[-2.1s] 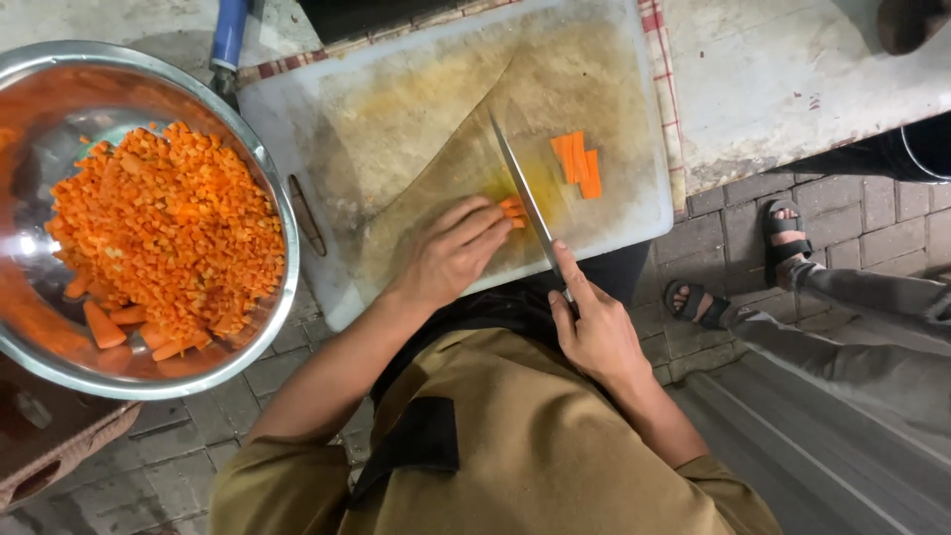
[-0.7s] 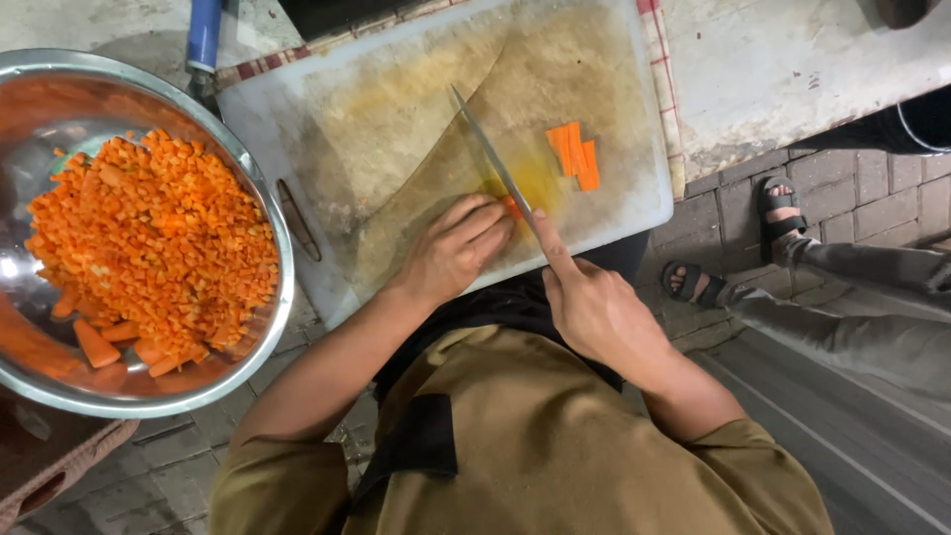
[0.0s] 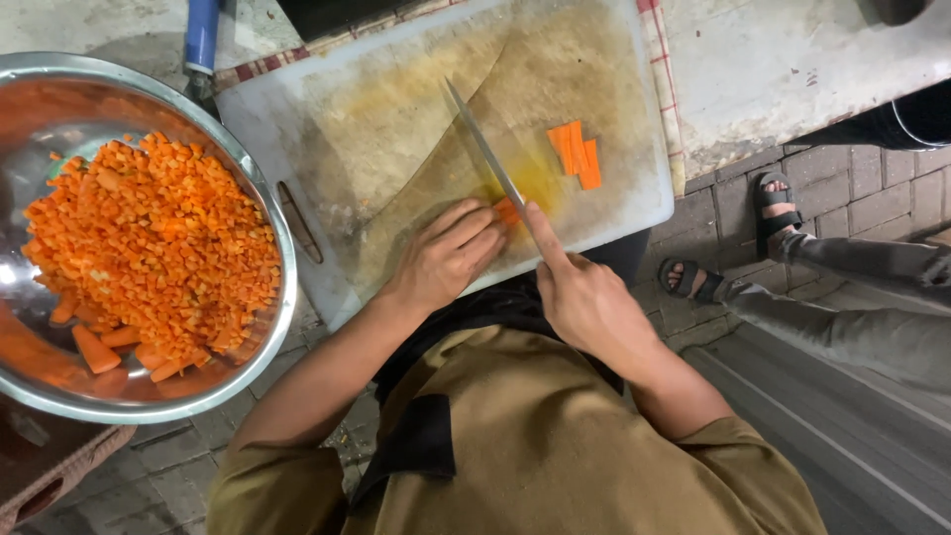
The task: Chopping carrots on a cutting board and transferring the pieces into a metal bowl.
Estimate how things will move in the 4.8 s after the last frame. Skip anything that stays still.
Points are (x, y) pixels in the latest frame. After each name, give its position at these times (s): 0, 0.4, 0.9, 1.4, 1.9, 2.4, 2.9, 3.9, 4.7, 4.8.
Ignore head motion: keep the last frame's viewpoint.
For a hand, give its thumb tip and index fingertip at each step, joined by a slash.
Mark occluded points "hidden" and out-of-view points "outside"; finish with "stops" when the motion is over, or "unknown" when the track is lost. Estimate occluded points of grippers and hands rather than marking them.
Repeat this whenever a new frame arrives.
large kitchen knife: (507, 184) (498, 174) (489, 161) (479, 160) (487, 181) (481, 178) (469, 165) (466, 174) (473, 194) (476, 193)
bunch of carrot sticks: (505, 211) (505, 212) (504, 209) (502, 215) (497, 214) (494, 217) (498, 205) (503, 199) (497, 191) (492, 182)
left hand: (507, 226)/(509, 218) (506, 227)/(507, 217) (508, 231)/(509, 221) (505, 229)/(508, 219) (497, 220)/(500, 206) (499, 239)/(497, 221) (498, 238)/(495, 223) (480, 226)/(485, 217) (548, 248)/(568, 228) (556, 248)/(569, 229)
right hand: (547, 267)/(528, 203) (543, 255)/(517, 184) (535, 244)/(510, 179) (524, 252)/(506, 187) (525, 272)/(511, 202) (526, 272)/(505, 195) (514, 259)/(496, 187) (506, 274)/(493, 204) (559, 276)/(583, 254) (567, 286)/(594, 265)

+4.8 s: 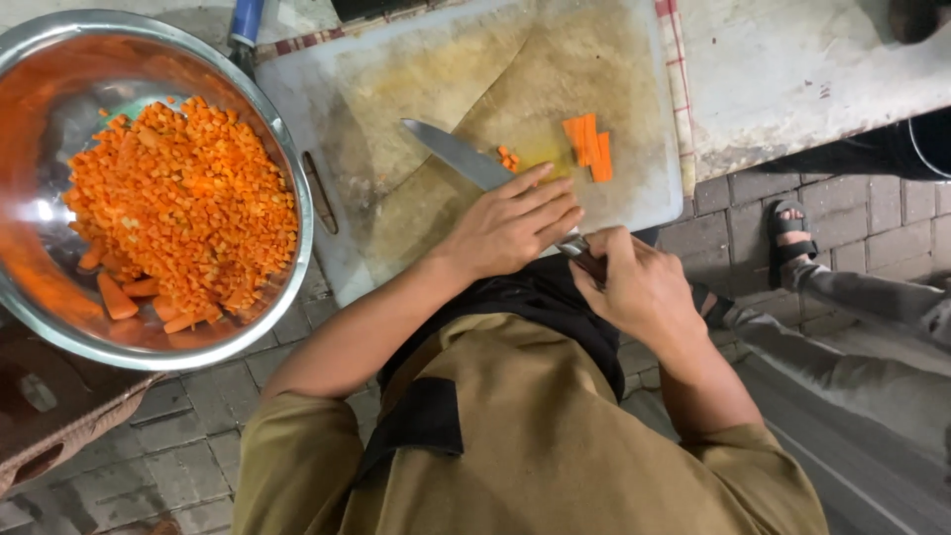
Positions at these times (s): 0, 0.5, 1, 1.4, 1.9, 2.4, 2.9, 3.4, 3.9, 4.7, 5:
large kitchen knife: (493, 175) (652, 251) (541, 211) (502, 197) (384, 303) (543, 201) (649, 212) (648, 211) (623, 207) (575, 210) (574, 207)
bunch of carrot sticks: (510, 160) (527, 198) hidden hidden hidden hidden hidden hidden hidden hidden hidden
stack of carrot slices: (581, 138) (581, 138) (581, 138) (581, 138) (581, 138) (581, 138) (581, 138) (600, 154) (537, 192) (527, 199) (528, 199)
left hand: (568, 228)/(581, 211) (520, 186)/(526, 167) (583, 174)/(526, 116) (506, 160)/(468, 112) outside/(22, 172) (376, 204)/(382, 178) (290, 187)/(306, 165) (586, 153)/(632, 136) (535, 211)/(547, 210) (520, 211)/(534, 209) (510, 201)/(543, 198)
right hand: (576, 273)/(604, 251) (700, 335)/(701, 298) (561, 276)/(558, 243) (516, 286)/(519, 237) (466, 357)/(435, 308) (580, 278)/(569, 226) (654, 286)/(659, 245) (658, 290)/(661, 246) (639, 292)/(641, 249) (610, 289)/(599, 246) (609, 285)/(595, 243)

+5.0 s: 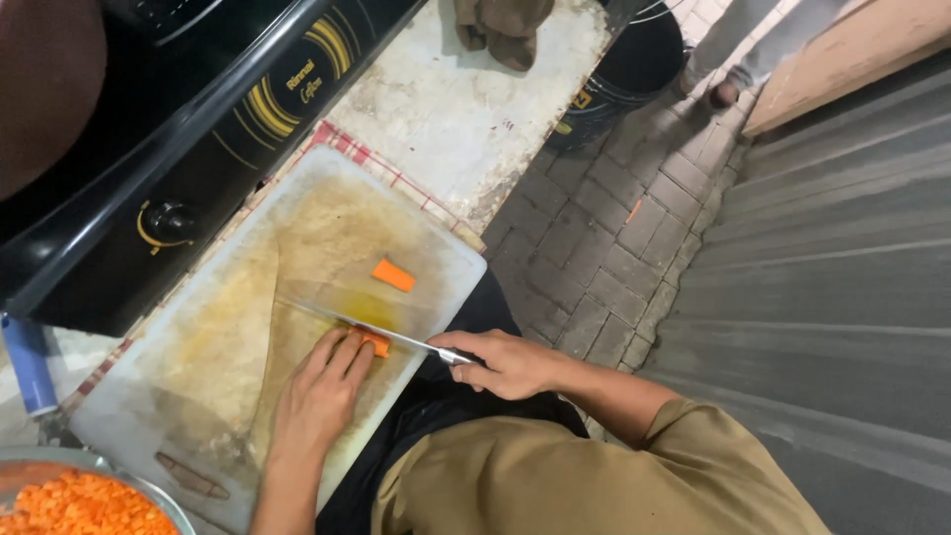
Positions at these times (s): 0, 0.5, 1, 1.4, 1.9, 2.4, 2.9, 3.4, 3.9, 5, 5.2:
large kitchen knife: (389, 334) (391, 327) (375, 310) (376, 339) (347, 331) (342, 333) (328, 329) (345, 337) (355, 348) (469, 312) (427, 322)
left hand: (347, 362)/(368, 341) (344, 365)/(365, 343) (357, 363)/(364, 350) (349, 365)/(364, 347) (335, 363)/(367, 343) (340, 363)/(366, 346) (340, 365)/(364, 347) (332, 368)/(358, 350) (354, 361)/(361, 348) (372, 343)/(375, 339) (374, 346)/(370, 340)
right hand: (457, 368)/(427, 345) (448, 359)/(419, 327) (444, 363)/(413, 327) (434, 382)/(400, 350) (419, 370)/(385, 335) (426, 375)/(389, 340) (412, 368)/(374, 336) (428, 374)/(391, 341) (418, 373)/(380, 336) (526, 343)/(509, 322) (475, 359)/(457, 333)

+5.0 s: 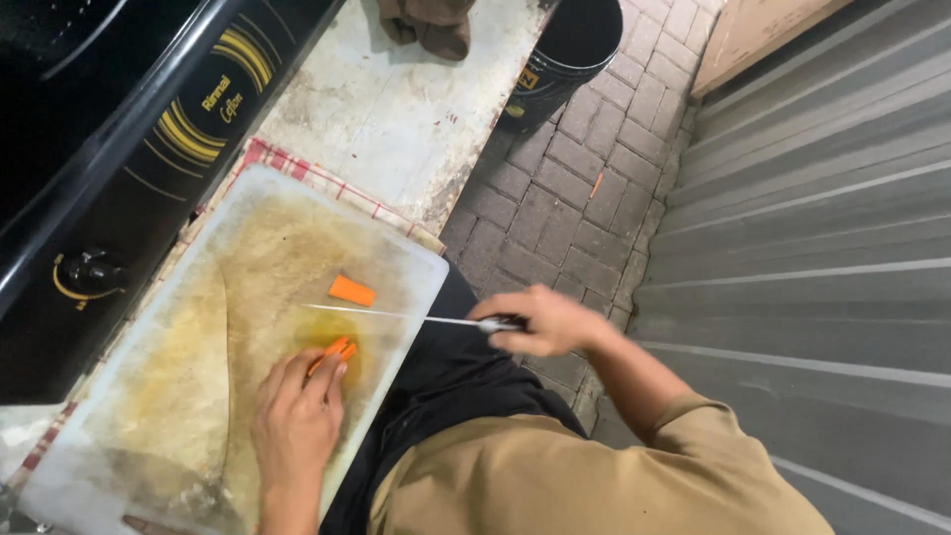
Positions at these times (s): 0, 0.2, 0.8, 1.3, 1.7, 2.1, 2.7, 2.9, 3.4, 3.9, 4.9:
large kitchen knife: (431, 318) (390, 334) (366, 350) (355, 338) (347, 348) (334, 358) (317, 348) (313, 346) (311, 352) (305, 353) (284, 354)
stack of carrot slices: (334, 355) (331, 360) (323, 365) (318, 372) (319, 373) (312, 377) (313, 374) (315, 370) (325, 356) (319, 354) (317, 355)
left hand: (335, 364)/(338, 360) (337, 367)/(331, 362) (336, 383)/(319, 371) (324, 391)/(312, 378) (323, 394)/(308, 376) (324, 385)/(319, 379) (324, 378)/(322, 377) (326, 376)/(324, 367) (331, 370)/(330, 370) (327, 371)/(327, 373) (324, 388)/(326, 381)
right hand: (493, 342)/(473, 322) (443, 365)/(422, 341) (417, 383)/(399, 356) (418, 374)/(403, 351) (415, 384)/(398, 361) (398, 386)/(380, 364) (380, 386)/(377, 365) (372, 387)/(367, 357) (364, 386)/(372, 372) (366, 393)/(378, 381) (347, 391)/(362, 380)

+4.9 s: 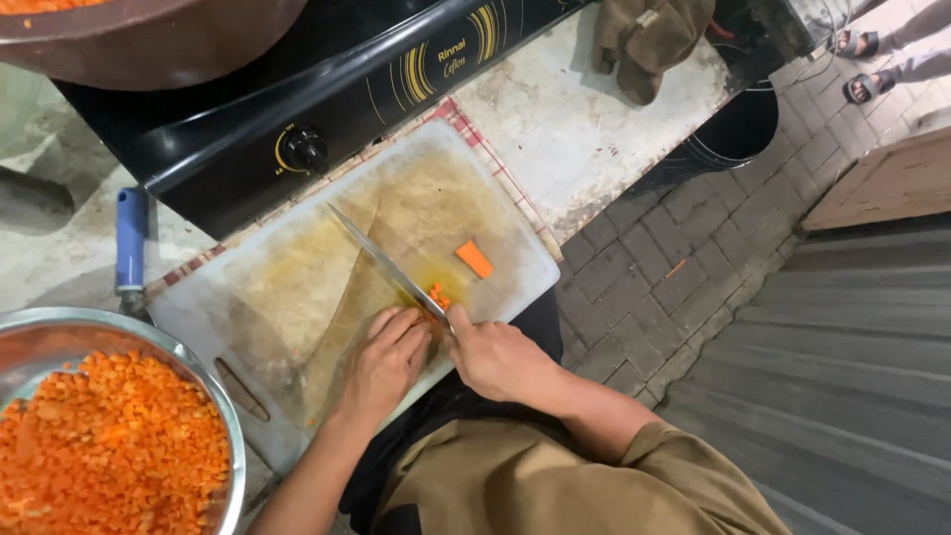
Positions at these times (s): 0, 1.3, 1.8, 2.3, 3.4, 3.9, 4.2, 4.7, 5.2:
large kitchen knife: (410, 287) (405, 288) (417, 308) (389, 297) (470, 308) (433, 352) (405, 476) (536, 252) (497, 269)
stack of carrot slices: (435, 300) (438, 298) (432, 300) (405, 305) (434, 289) hidden hidden hidden hidden
flat carrot slab: (474, 259) (474, 259) (474, 259) (474, 259) (474, 259) (474, 259) (474, 259) (474, 259) (461, 285)
left hand: (430, 331)/(432, 326) (428, 331)/(425, 326) (422, 330)/(424, 328) (440, 338)/(449, 319) (441, 282)/(393, 254) (404, 280)/(356, 259) unknown
right hand: (449, 343)/(462, 339) (448, 353)/(459, 347) (446, 359)/(460, 356) (458, 365)/(471, 339) (517, 357)/(500, 337) (451, 394)/(434, 372) (420, 483)/(365, 470) (557, 318)/(548, 291) (531, 323)/(515, 305)

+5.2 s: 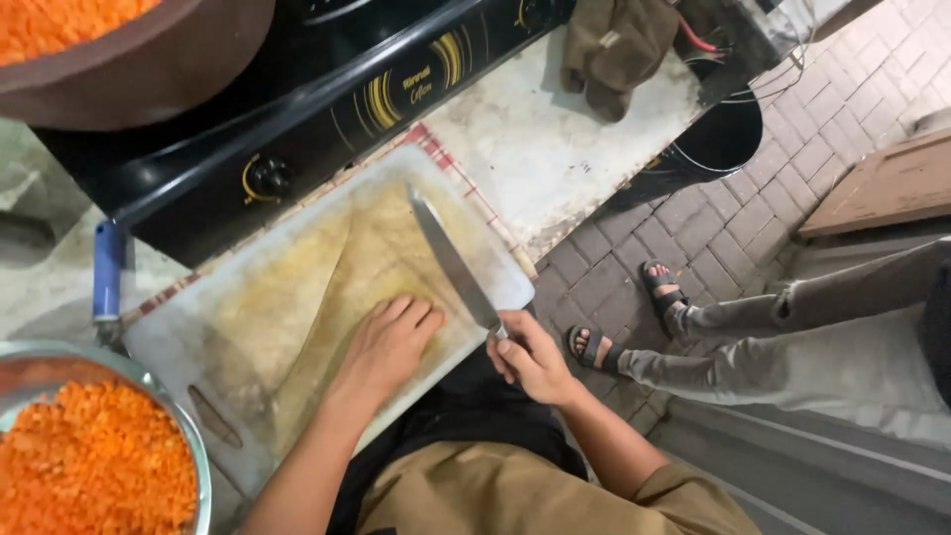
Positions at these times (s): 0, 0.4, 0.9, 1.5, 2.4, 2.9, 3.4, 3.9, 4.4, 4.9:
large kitchen knife: (465, 287) (440, 302) (405, 311) (394, 295) (382, 290) (397, 307) (395, 312) (480, 334) (480, 320) (434, 329)
flat carrot slab: (432, 305) (421, 327) (420, 328) (415, 331) (414, 334) (403, 320) (397, 319) (410, 320) (422, 321) (402, 338)
left hand: (429, 329)/(440, 323) (411, 330)/(421, 325) (413, 339)/(417, 336) (402, 336)/(409, 333) (401, 344)/(405, 339) (391, 340)/(401, 332) (393, 342)/(394, 334) (417, 311)/(422, 302) (423, 329)/(414, 324) (404, 358)/(401, 346)
right hand: (500, 340)/(484, 322) (482, 349)/(477, 305) (452, 354)/(430, 318) (448, 353)/(421, 314) (434, 347)/(410, 303) (452, 366)/(425, 321) (450, 357)/(439, 325) (549, 370)/(549, 356) (511, 372)/(508, 350) (470, 370)/(466, 346)

